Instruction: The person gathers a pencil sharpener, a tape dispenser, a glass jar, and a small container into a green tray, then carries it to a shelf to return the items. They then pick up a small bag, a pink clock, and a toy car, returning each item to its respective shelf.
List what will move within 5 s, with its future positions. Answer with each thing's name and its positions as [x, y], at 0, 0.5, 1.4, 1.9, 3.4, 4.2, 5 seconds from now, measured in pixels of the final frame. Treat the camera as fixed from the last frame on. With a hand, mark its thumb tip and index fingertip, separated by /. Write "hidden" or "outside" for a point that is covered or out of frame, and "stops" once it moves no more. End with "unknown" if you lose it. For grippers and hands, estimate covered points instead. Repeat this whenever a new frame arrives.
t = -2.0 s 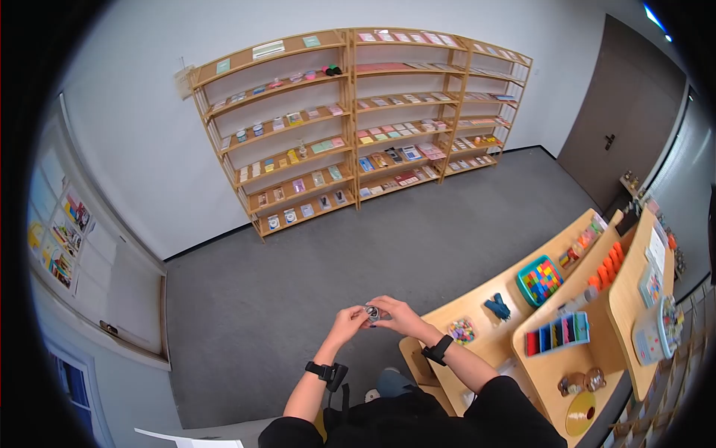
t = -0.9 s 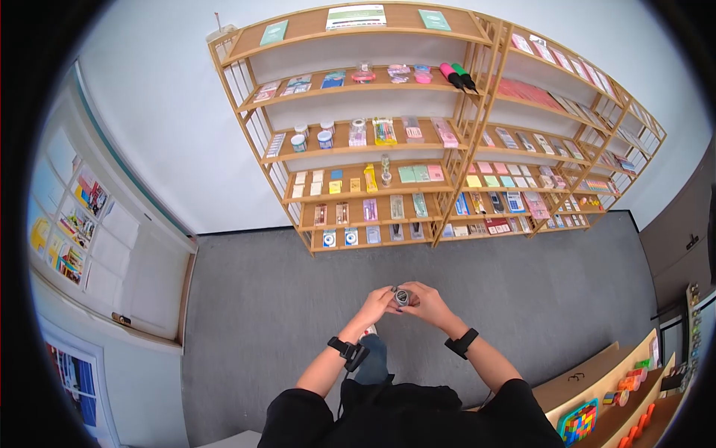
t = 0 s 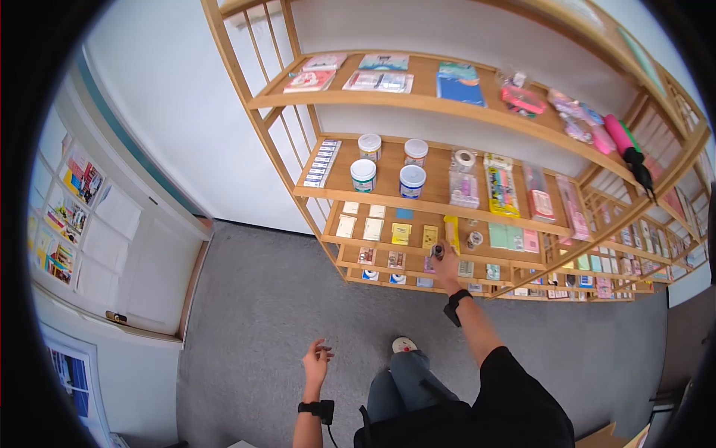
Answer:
left hand: [323, 350]/[323, 341] [315, 366]/[314, 359] outside unknown
right hand: [433, 256]/[439, 243] [424, 220]/[430, 214] [284, 363]/[282, 362] outside unknown

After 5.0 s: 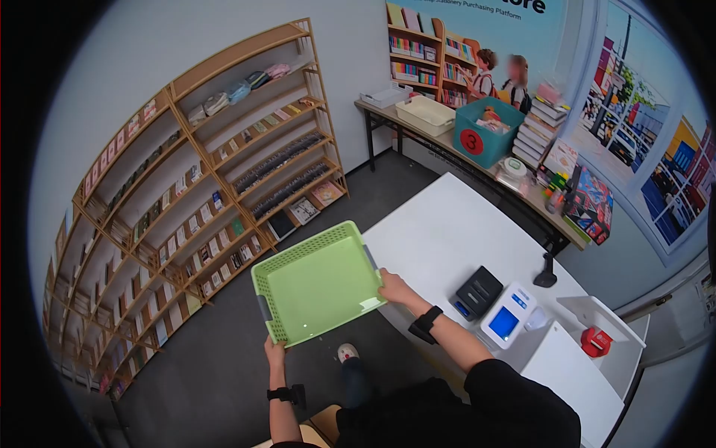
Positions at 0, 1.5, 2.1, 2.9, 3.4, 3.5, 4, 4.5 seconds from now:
green plastic tray: [320, 284] [393, 130] [426, 101] [428, 114] [428, 117] [429, 119] [406, 114] [406, 114]
white plastic tray: [386, 96] [386, 96] [386, 96] [386, 96] [386, 96] [386, 96] [385, 87] [429, 87]
left hand: [282, 342]/[281, 330] [357, 119]/[361, 120] [396, 89]/[398, 91] [398, 103]/[402, 100] [397, 96]/[396, 93] [392, 90]/[390, 86] [375, 86]/[374, 86] [396, 81]/[399, 81]
right hand: [381, 287]/[380, 273] [397, 140]/[404, 141] [435, 110]/[441, 110] [438, 122]/[445, 121] [442, 127]/[452, 133] [442, 130]/[449, 136] [447, 118]/[456, 117] [445, 86]/[448, 91]

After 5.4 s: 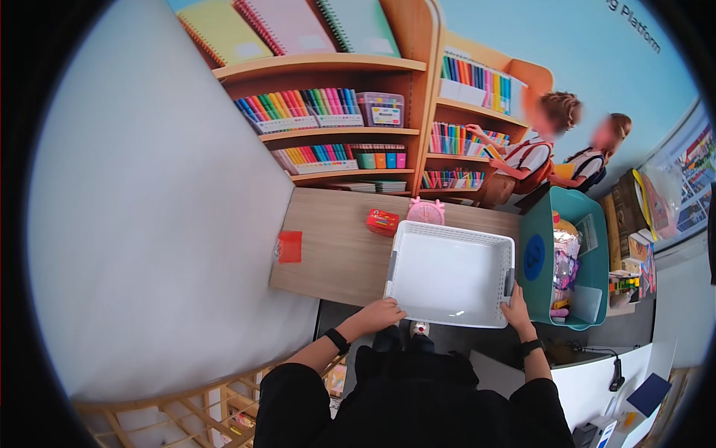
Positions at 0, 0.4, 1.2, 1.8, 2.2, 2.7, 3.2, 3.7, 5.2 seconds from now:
small red plastic bag: [290, 246] [290, 246] [313, 239] [380, 226] [428, 214] [477, 246] [567, 296] hidden hidden
small clear bag of trinkets: [277, 250] [277, 250] [301, 239] [372, 228] [387, 217] [425, 238] [489, 257] [560, 272] [448, 228]
left hand: [396, 320]/[399, 315] [316, 265]/[310, 253] [308, 250]/[301, 246] [380, 237]/[380, 226] [383, 217]/[391, 210] [420, 237]/[425, 231] [486, 253]/[491, 246] [541, 269]/[547, 265] [435, 240]/[447, 217]
right hand: [505, 302]/[513, 284] [507, 296]/[516, 278] [429, 233]/[424, 217] [391, 218]/[390, 205] [437, 212]/[437, 204] [486, 248]/[482, 242] [575, 303]/[585, 294] [558, 293]/[578, 268] [458, 243]/[460, 217]

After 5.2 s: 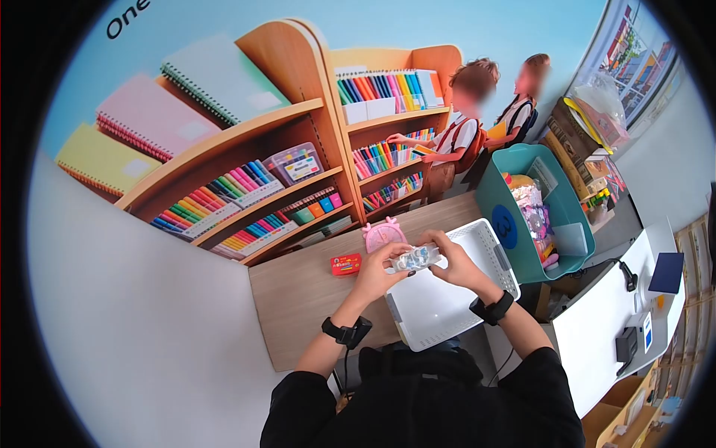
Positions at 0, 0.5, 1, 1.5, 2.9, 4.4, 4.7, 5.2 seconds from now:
small clear bag of trinkets: [416, 259] [420, 249] [450, 253] [444, 250] [523, 305] outside outside hidden
pink antler clock: [385, 236] [385, 236] [385, 236] [385, 236] [490, 280] outside outside outside
small red box: [346, 264] [346, 264] [346, 264] [346, 264] [346, 253] outside hidden hidden
left hand: [410, 275]/[410, 248] [389, 256]/[392, 242] [374, 227]/[375, 222] [370, 218]/[369, 215] [348, 258]/[343, 229] outside unknown
right hand: [432, 266]/[423, 241] [429, 249]/[431, 246] [458, 254]/[458, 250] [450, 251]/[450, 247] [530, 307]/[531, 299] outside outside unknown

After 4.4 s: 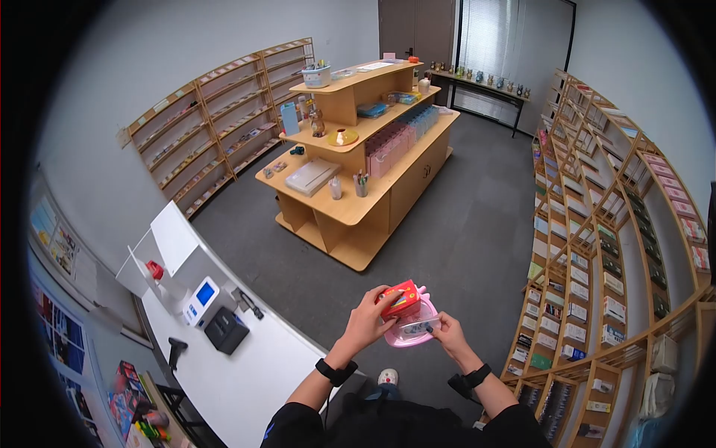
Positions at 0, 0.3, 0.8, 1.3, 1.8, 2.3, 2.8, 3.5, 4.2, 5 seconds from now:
small clear bag of trinkets: [417, 328] [434, 273] [461, 189] [455, 147] [435, 119] [431, 106] [429, 107] [425, 108] stops
pink antler clock: [411, 323] [424, 280] [450, 204] [445, 162] [428, 133] [423, 120] [420, 122] stops
small red box: [399, 299] [422, 234] [453, 157] [423, 124] [390, 112] [379, 113] [382, 109] [372, 108] stops
left hand: [396, 320]/[400, 291] [414, 258]/[422, 234] [447, 173]/[452, 158] [417, 134]/[419, 123] [386, 121]/[383, 111] [378, 121]/[369, 113] [382, 117]/[375, 107] [371, 114]/[367, 105] stops
right hand: [427, 326]/[431, 322] [442, 274]/[445, 272] [466, 189]/[467, 187] [460, 146]/[460, 145] [439, 118]/[439, 118] [435, 105]/[433, 105] [431, 105]/[430, 105] stops

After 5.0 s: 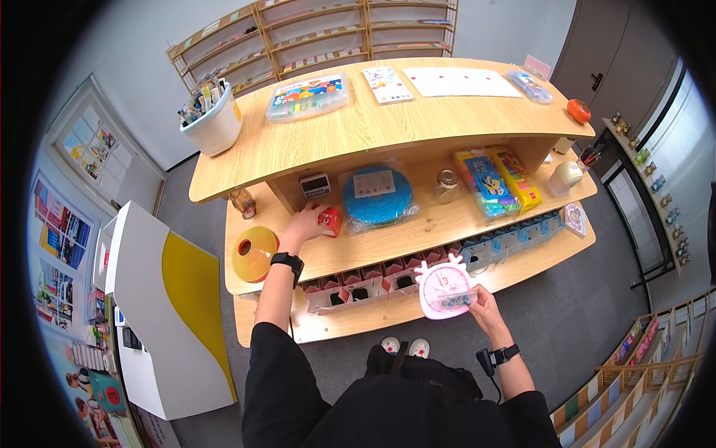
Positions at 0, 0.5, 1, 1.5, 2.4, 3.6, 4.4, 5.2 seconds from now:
small clear bag of trinkets: [456, 299] [456, 304] [456, 302] [451, 303] [558, 286] [626, 239] [626, 224] [617, 226]
pink antler clock: [444, 290] [445, 294] [446, 291] [441, 293] [532, 259] [587, 215] [566, 219] [550, 224]
left hand: [321, 224]/[326, 204] [326, 224]/[324, 210] [321, 219]/[320, 206] [320, 217]/[313, 204] [519, 264]/[518, 262] [582, 222]/[581, 217] [569, 223]/[563, 221] [554, 229]/[549, 226]
right hand: [466, 302]/[470, 295] [466, 307]/[470, 299] [466, 306]/[469, 299] [461, 306]/[465, 299] [563, 291]/[565, 282] [630, 241]/[629, 235] [630, 227]/[626, 221] [621, 228]/[617, 224]

